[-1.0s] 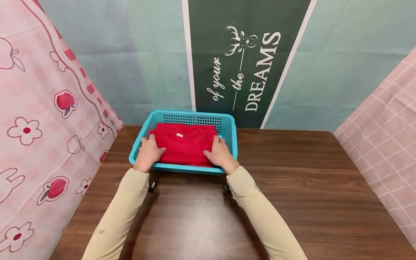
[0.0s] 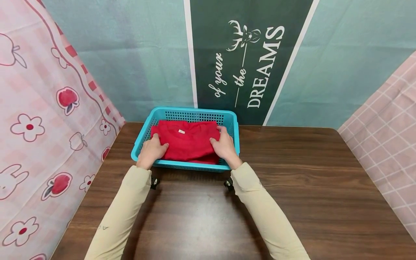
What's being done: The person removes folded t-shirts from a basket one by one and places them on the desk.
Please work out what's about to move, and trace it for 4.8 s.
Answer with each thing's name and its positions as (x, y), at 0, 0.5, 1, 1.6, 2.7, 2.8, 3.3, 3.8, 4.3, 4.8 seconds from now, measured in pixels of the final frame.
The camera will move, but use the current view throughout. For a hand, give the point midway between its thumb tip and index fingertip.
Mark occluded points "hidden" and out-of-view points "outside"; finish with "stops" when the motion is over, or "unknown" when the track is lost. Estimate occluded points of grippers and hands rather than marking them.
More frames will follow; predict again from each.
folded red t-shirt with white label: (187, 142) (186, 142) (185, 142) (186, 143) (188, 142) (188, 142) (188, 142) (189, 140) (190, 138) (192, 135)
left hand: (166, 143) (165, 138) (167, 139) (169, 139) (172, 137) (171, 136) (169, 134) (172, 132) (173, 130) (172, 126)
right hand: (217, 133) (217, 134) (211, 140) (214, 139) (213, 138) (213, 137) (213, 133) (214, 129) (218, 125) (225, 123)

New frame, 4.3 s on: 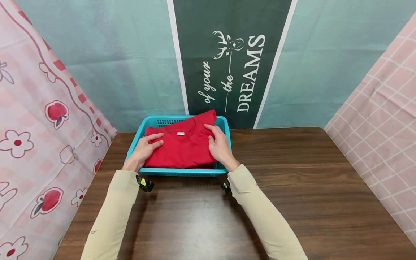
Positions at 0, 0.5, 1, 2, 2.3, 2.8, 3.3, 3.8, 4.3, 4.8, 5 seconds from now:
folded red t-shirt with white label: (182, 144) (185, 142) (193, 142) (207, 150) (207, 150) (212, 149) (222, 147) (233, 146) (241, 147) (250, 147) (257, 148)
left hand: (166, 137) (164, 134) (170, 131) (186, 135) (186, 135) (191, 135) (202, 135) (213, 137) (220, 136) (230, 137) (237, 138)
right hand: (209, 130) (216, 128) (227, 128) (239, 135) (239, 135) (244, 132) (259, 130) (270, 132) (281, 132) (293, 133) (300, 135)

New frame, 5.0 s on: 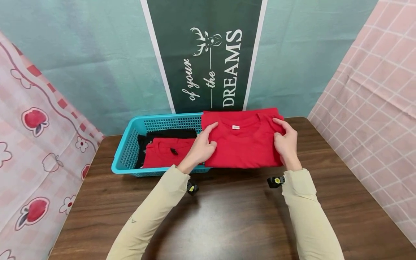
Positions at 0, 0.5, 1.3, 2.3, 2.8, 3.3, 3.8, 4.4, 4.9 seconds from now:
folded red t-shirt with white label: (242, 141) (251, 143) (258, 149) (254, 158) (251, 159) (252, 160) (251, 158) stops
left hand: (222, 132) (232, 133) (241, 143) (234, 153) (231, 157) (235, 162) (235, 160) (235, 161) (235, 170)
right hand: (282, 125) (291, 127) (296, 133) (286, 140) (279, 145) (280, 151) stops

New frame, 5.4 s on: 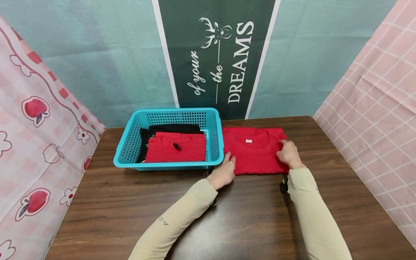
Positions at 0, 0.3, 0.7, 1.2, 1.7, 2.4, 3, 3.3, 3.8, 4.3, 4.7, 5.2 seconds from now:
left hand: (239, 166) (239, 166) (238, 167) (241, 177) (231, 183) (156, 136) (152, 142) (153, 142) (151, 141) (154, 144) (159, 146) (163, 143)
right hand: (286, 147) (287, 146) (286, 147) (280, 143) (250, 124) (207, 131) (196, 143) (199, 142) (201, 144) (199, 144) (199, 142) (193, 145)

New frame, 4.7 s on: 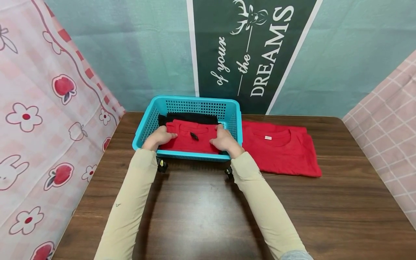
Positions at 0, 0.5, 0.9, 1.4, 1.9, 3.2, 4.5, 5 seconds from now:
folded red t-shirt with black tag: (192, 139) (193, 139) (194, 139) (194, 137) (193, 132) (193, 131) (196, 139) (199, 148)
left hand: (176, 134) (181, 132) (179, 129) (184, 130) (183, 122) (180, 119) (178, 123) (180, 131)
right hand: (216, 135) (211, 137) (210, 139) (212, 131) (214, 122) (217, 117) (223, 123) (228, 128)

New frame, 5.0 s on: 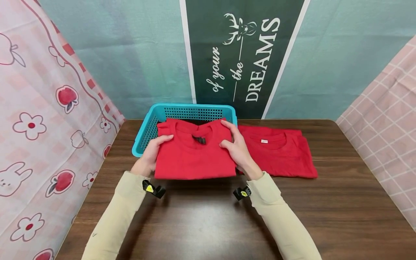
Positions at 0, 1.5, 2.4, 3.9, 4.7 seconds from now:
folded red t-shirt with black tag: (196, 152) (203, 180) (200, 196) (197, 201) (196, 200)
left hand: (178, 136) (184, 164) (182, 181) stops
right hand: (223, 132) (229, 160) (227, 182) (223, 191) (222, 190)

